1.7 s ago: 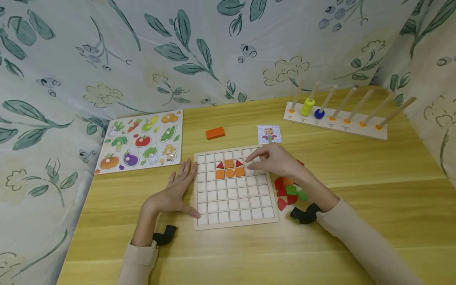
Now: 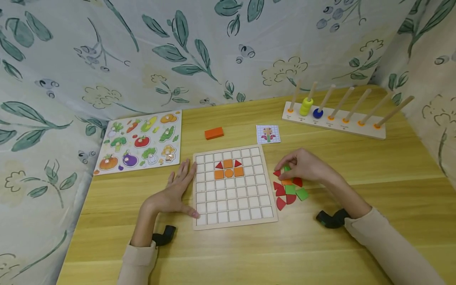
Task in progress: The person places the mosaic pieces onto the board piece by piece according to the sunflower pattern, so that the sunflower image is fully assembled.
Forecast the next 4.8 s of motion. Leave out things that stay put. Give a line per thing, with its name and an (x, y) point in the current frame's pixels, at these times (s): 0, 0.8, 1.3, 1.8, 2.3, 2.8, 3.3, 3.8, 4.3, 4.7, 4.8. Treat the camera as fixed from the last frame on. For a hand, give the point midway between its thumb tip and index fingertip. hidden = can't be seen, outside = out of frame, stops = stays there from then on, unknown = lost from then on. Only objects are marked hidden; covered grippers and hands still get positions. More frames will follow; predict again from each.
red triangle tile: (277, 173) (274, 168) (271, 168) (271, 169) (255, 174) (241, 181) stops
right hand: (281, 174) (278, 170) (274, 171) (274, 170) (257, 177) (244, 184) (241, 183) (240, 183) (240, 183) (262, 174) (272, 173)

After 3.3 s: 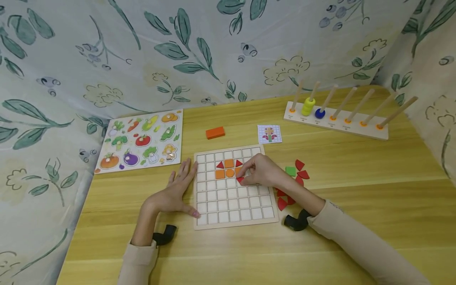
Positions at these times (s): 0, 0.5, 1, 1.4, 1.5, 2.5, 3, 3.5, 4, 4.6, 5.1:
orange square tile: (286, 180) (286, 180) (286, 180) (286, 180) (286, 180) (283, 174) (279, 172) (272, 168) (236, 181) (233, 182) (232, 183)
right hand: (242, 183) (241, 183) (241, 183) (264, 173) (274, 172) (288, 174) (286, 173) (276, 169) (241, 182) (236, 183) (236, 183)

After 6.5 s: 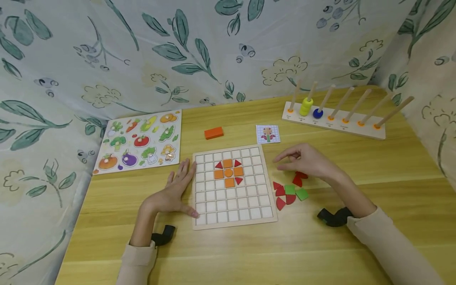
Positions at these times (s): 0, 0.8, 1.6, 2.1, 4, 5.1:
red triangle tile: (276, 186) (276, 182) (276, 176) (276, 176) (221, 183) (221, 183)
right hand: (279, 166) (280, 179) (280, 178) (281, 178) (224, 186) (224, 183)

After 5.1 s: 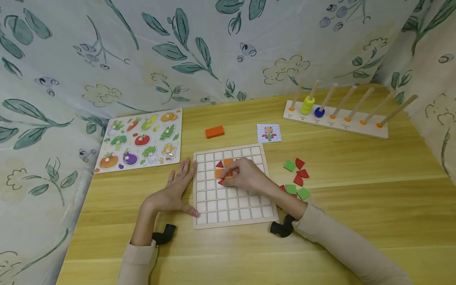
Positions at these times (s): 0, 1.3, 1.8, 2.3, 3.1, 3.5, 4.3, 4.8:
green square tile: (289, 165) (289, 168) (284, 169) (283, 168) (237, 189) (233, 193) stops
right hand: (225, 182) (294, 169) (290, 169) (289, 169) (242, 190) (238, 195) (235, 194) (274, 171)

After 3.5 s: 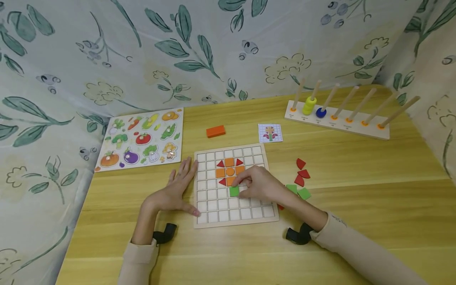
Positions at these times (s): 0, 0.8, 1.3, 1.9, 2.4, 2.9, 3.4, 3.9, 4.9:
red quarter-circle tile: (301, 164) (301, 164) (301, 164) (301, 164) (299, 163) (297, 164) (286, 165) (250, 187) (244, 191)
right hand: (239, 193) (236, 192) (276, 170) (307, 163) (304, 163) (303, 165) (291, 167) (256, 189) (249, 192)

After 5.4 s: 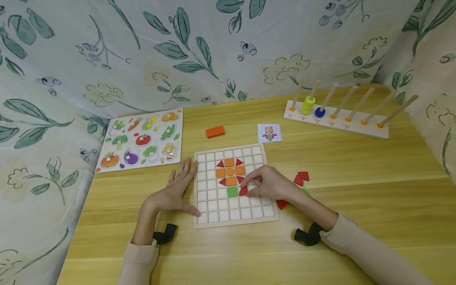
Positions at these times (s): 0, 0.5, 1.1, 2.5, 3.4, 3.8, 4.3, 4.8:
right hand: (247, 193) (265, 177) (313, 172) (312, 170) (307, 176) (307, 174) stops

